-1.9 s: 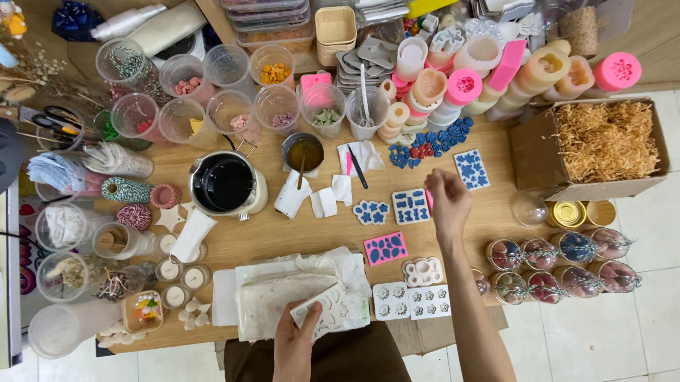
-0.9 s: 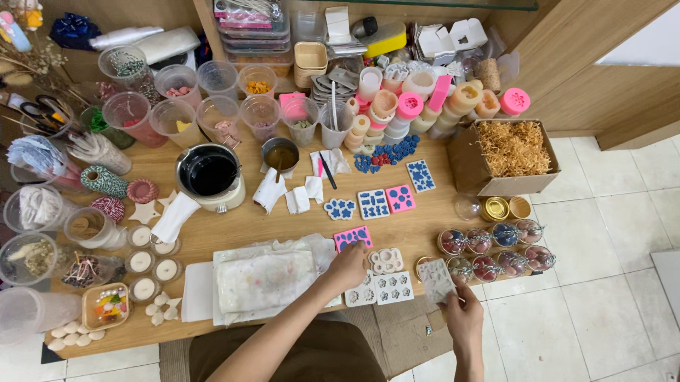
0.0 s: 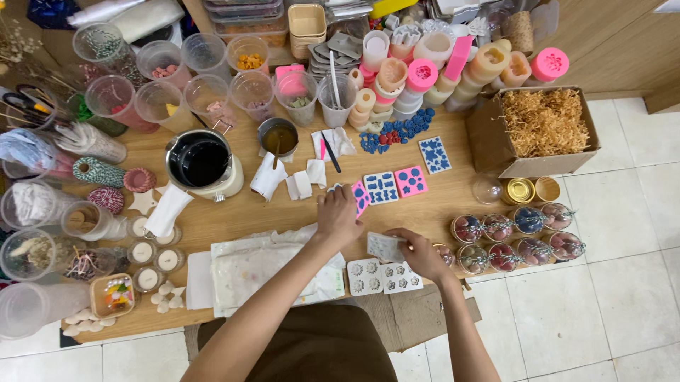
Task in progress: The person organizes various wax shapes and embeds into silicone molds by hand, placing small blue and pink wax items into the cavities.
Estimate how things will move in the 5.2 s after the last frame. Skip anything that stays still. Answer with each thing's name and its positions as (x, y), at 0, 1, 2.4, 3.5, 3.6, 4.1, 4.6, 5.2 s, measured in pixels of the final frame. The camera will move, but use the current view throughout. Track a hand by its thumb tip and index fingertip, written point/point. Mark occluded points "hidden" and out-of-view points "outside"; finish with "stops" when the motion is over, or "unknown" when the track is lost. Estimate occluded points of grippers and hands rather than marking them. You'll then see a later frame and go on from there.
white rectangular silicone mold: (386, 247) (355, 249) stops
pink silicone leaf mold with blue wax: (359, 198) (287, 278) (285, 340) (301, 322) (303, 325) (307, 306) (311, 310) (304, 304)
blue wax leaf: hidden (272, 261) hidden (281, 320) (280, 319) (285, 302) (294, 300) (283, 295)
small blue wax piece: hidden (298, 251) hidden hidden hidden (319, 279) (324, 282) (323, 267)
left hand: (356, 224)/(347, 197) (286, 277)/(290, 263) (280, 321)/(291, 305) (286, 303)/(297, 293) (284, 300)/(296, 290) (278, 291)/(293, 285) (281, 290)/(298, 285) (286, 292)/(302, 283)
right hand: (401, 244)/(388, 233) (359, 235)/(352, 216) (287, 339)/(289, 314) (286, 329)/(293, 295) (284, 335)/(291, 288) (332, 291)/(345, 257) (335, 279)/(341, 263) (300, 308)/(312, 280)

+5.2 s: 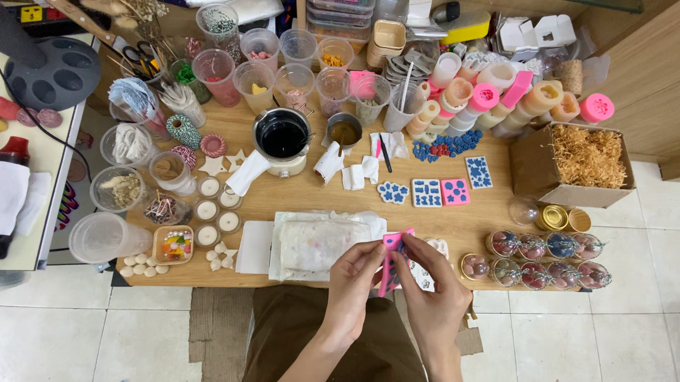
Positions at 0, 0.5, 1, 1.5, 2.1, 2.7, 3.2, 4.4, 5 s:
pink silicone leaf mold with blue wax: (392, 262) (390, 255) (356, 252) (353, 252) (358, 246) (360, 248) (390, 239) (411, 276) (406, 267)
blue wax leaf: (392, 242) (420, 239) (454, 178) (447, 165) stops
small blue wax piece: (405, 238) (401, 232) (365, 232) (361, 234) (366, 227) (368, 228) (402, 218) (420, 253) (436, 245)
left hand: (379, 249)/(388, 247) (371, 243)/(380, 241) (338, 244)/(343, 241) (335, 245)/(339, 243) (339, 238)/(345, 237) (340, 239)/(346, 238) (372, 224)/(377, 224) (409, 256)/(414, 252) (396, 248)/(400, 246)
right hand: (397, 259)/(411, 238) (432, 249)/(434, 233) (459, 183)/(460, 180) (452, 167)/(455, 168) (457, 170)/(459, 165) (454, 172)/(462, 170) (424, 225)/(430, 212) (428, 262)/(440, 245) (443, 253)/(451, 242)

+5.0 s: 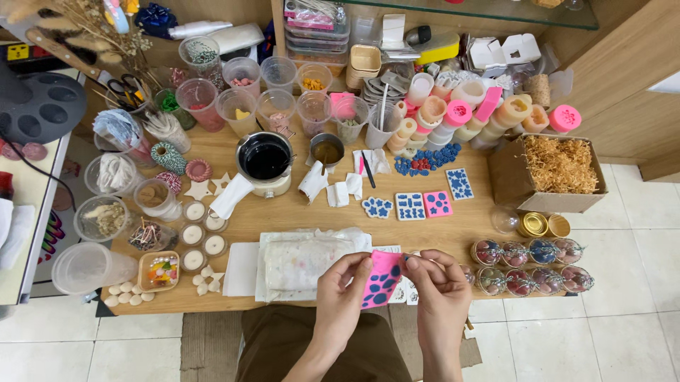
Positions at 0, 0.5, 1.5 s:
pink silicone leaf mold with blue wax: (381, 280) (336, 267) (327, 264)
small blue wax piece: (409, 257) (449, 210) hidden
left hand: (369, 262)/(375, 260) (322, 256)/(326, 251) (311, 256)/(314, 254)
right hand: (416, 264)/(424, 252) (455, 215)/(462, 209) (395, 172)/(406, 173)

